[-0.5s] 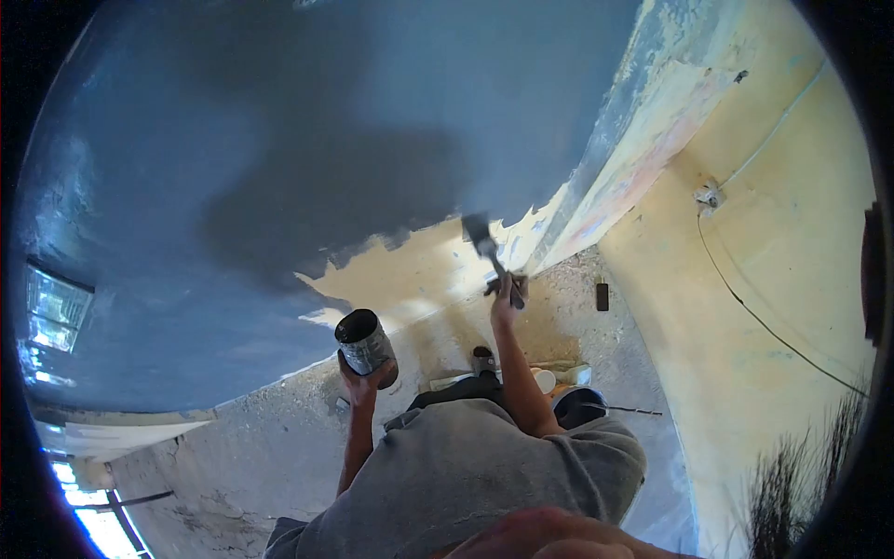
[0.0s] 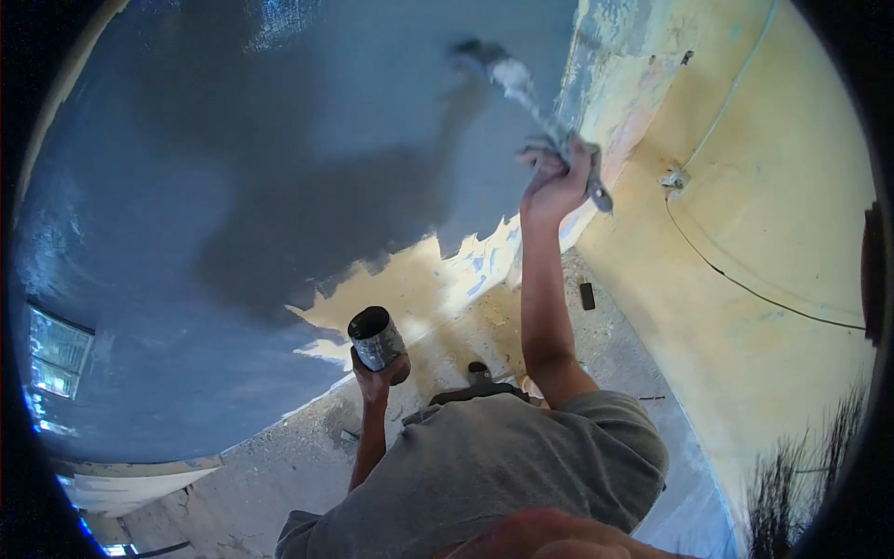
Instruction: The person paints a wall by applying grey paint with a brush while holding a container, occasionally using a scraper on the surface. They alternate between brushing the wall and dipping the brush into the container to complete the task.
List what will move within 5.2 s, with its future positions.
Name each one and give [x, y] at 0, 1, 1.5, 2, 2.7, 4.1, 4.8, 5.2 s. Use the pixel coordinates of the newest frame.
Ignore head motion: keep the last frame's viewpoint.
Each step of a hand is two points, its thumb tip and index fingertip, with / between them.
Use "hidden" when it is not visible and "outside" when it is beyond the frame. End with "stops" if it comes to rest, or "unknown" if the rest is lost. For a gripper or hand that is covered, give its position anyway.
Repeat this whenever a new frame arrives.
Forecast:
long-handled paintbrush: [528, 101] [534, 5] [480, 207] outside [415, 29] outside [506, 371] [491, 355]
small metal paint can: [377, 341] [361, 371] [340, 392] [332, 406] [330, 414] [346, 425] [332, 445] [342, 419]
left hand: [402, 360]/[370, 339] [383, 387]/[354, 368] [361, 407]/[335, 388] [353, 420]/[327, 403] [351, 427]/[326, 411] [367, 440]/[340, 423] [353, 456]/[327, 445] [361, 434]/[334, 419]
right hand: [575, 140]/[569, 143] [581, 35]/[578, 34] [520, 214]/[519, 221] [543, 1]/[543, 4] [488, 37]/[496, 47] outside [505, 351]/[501, 364] [490, 357]/[482, 351]

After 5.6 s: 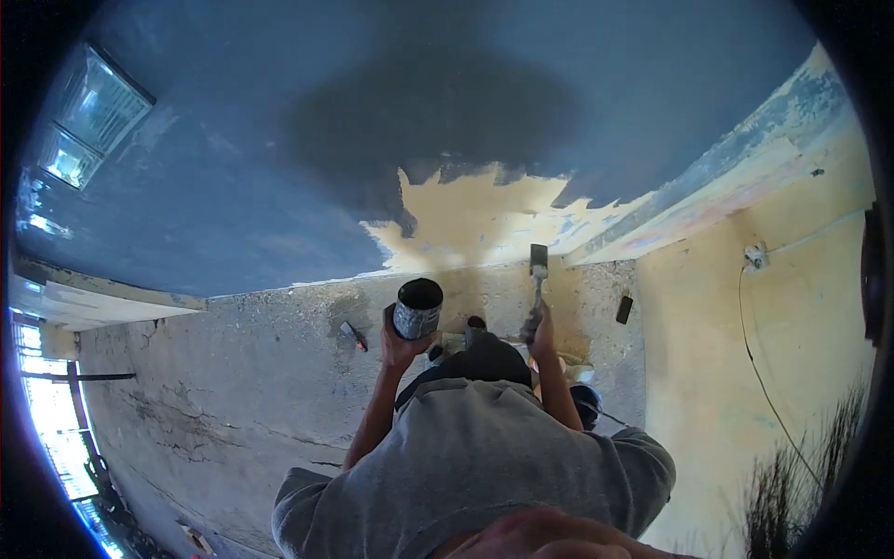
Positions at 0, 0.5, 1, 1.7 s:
long-handled paintbrush: [538, 284] [460, 186] [446, 274] [408, 239]
small metal paint can: [418, 310] [390, 287] [306, 259] [331, 269]
left hand: [436, 334]/[404, 305] [413, 310]/[380, 278] [319, 282]/[297, 248] [337, 295]/[324, 254]
right hand: [539, 305]/[531, 311] [475, 233]/[465, 235] [442, 289]/[439, 290] [413, 265]/[406, 261]

